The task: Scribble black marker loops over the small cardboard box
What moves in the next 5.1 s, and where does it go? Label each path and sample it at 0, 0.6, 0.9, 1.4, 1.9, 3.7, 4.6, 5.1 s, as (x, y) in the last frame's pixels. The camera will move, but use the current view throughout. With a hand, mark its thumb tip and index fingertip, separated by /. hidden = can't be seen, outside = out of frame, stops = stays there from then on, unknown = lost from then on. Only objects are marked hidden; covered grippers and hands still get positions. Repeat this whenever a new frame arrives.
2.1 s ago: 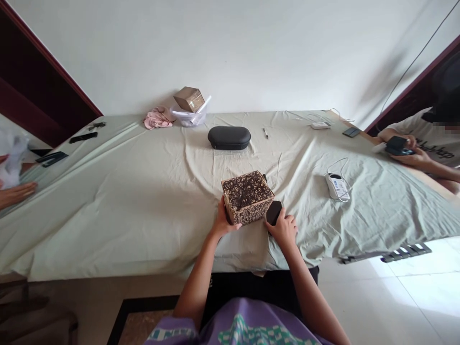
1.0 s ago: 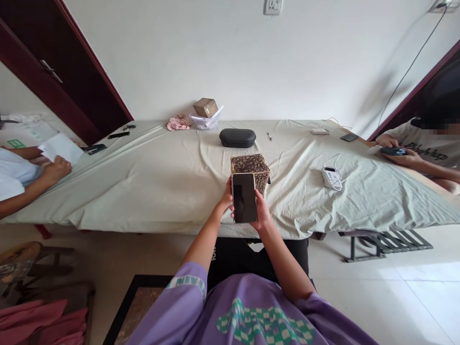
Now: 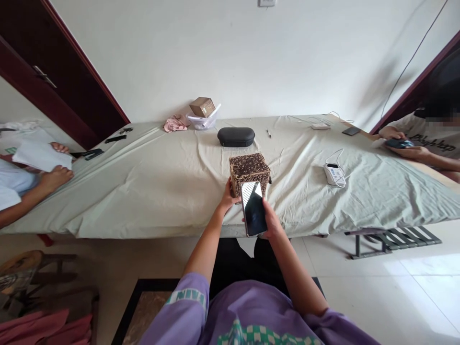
small cardboard box with black scribbles: (249, 171) (250, 180) (248, 180) (247, 184) (242, 182) (231, 177) (241, 191) (246, 170)
black smartphone: (254, 208) (284, 204) (285, 200) (288, 195) stops
left hand: (245, 199)/(232, 177) (245, 199)/(230, 178) (242, 196)/(229, 178) (235, 193)/(233, 185) (238, 200)/(243, 195) (218, 174)/(218, 173) (216, 213)/(201, 171) (219, 188)/(201, 173)
right hand: (261, 196)/(249, 200) (290, 195)/(287, 201) (277, 199)/(282, 192) (249, 201)/(267, 179) (260, 195)/(277, 180) (264, 190)/(263, 165) (259, 208)/(262, 162) (260, 193)/(287, 154)

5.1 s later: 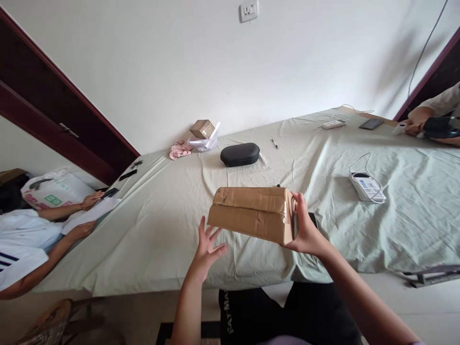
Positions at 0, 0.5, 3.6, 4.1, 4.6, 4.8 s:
small cardboard box with black scribbles: (252, 214) (241, 228) (260, 206) (258, 200) (260, 204) (261, 205)
left hand: (223, 242)/(203, 217) (219, 214)/(212, 208) (255, 220)/(240, 195) (252, 215)/(243, 193) unknown
right hand: (273, 241)/(299, 192) (259, 262)/(244, 264) (279, 202)/(269, 201) (277, 200)/(281, 196) (280, 201)/(278, 197) (282, 200)/(279, 198)

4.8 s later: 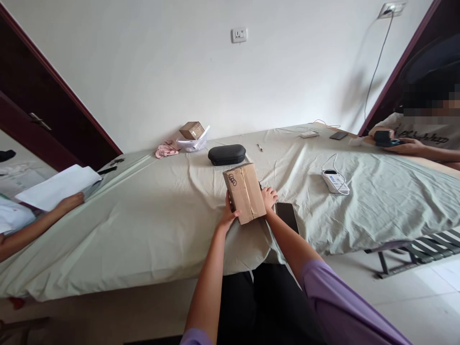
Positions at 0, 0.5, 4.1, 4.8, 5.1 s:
black marker: (262, 188) (268, 183) (276, 196) (279, 172) (267, 176)
black marker cap: (260, 185) (269, 178) hidden (260, 188) (260, 188)
right hand: (265, 192)/(262, 192) (265, 185)/(266, 183) (264, 194)/(264, 179) (272, 169)/(269, 167) (262, 166)/(254, 166)

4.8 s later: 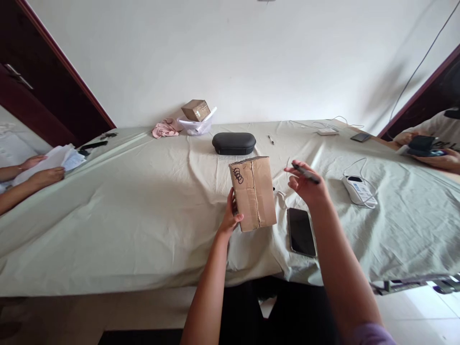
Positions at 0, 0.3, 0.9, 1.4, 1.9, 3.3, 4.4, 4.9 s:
black marker: (305, 173) (299, 179) (276, 189) (276, 190) (323, 183) (283, 197) (276, 194) (277, 197)
right hand: (297, 169)/(293, 166) (293, 165)/(278, 162) (257, 183)/(256, 185) (254, 181)/(254, 186) (327, 182)/(307, 172) (284, 201)/(279, 197) (276, 200)/(273, 193) (286, 219)/(306, 208)

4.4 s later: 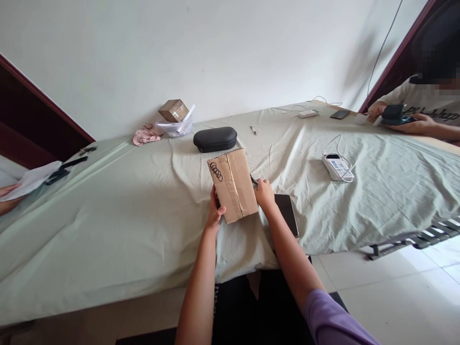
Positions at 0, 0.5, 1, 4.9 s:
right hand: (259, 189)/(256, 183) (270, 205)/(289, 191) (288, 191)/(286, 190) (283, 188)/(280, 197)

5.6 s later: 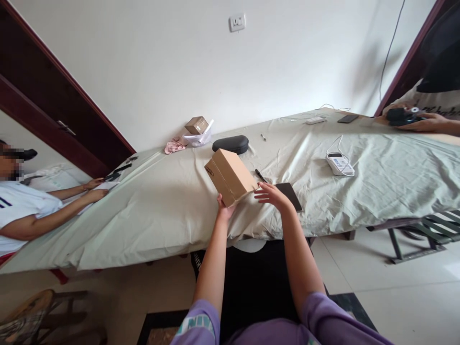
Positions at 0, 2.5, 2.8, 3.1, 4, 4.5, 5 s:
small cardboard box with black scribbles: (231, 176) (239, 180) (240, 178) (237, 184) stops
left hand: (220, 190)/(232, 187) (233, 208)/(225, 184) (232, 207)/(220, 180) (227, 190)/(223, 182) (218, 187)/(229, 187) (222, 190)/(227, 183) (237, 207)/(230, 191)
right hand: (258, 184)/(256, 186) (252, 199)/(255, 167) (250, 200)/(250, 171) (253, 192)/(250, 177) (254, 209)/(255, 173) (254, 210)/(252, 178) unknown

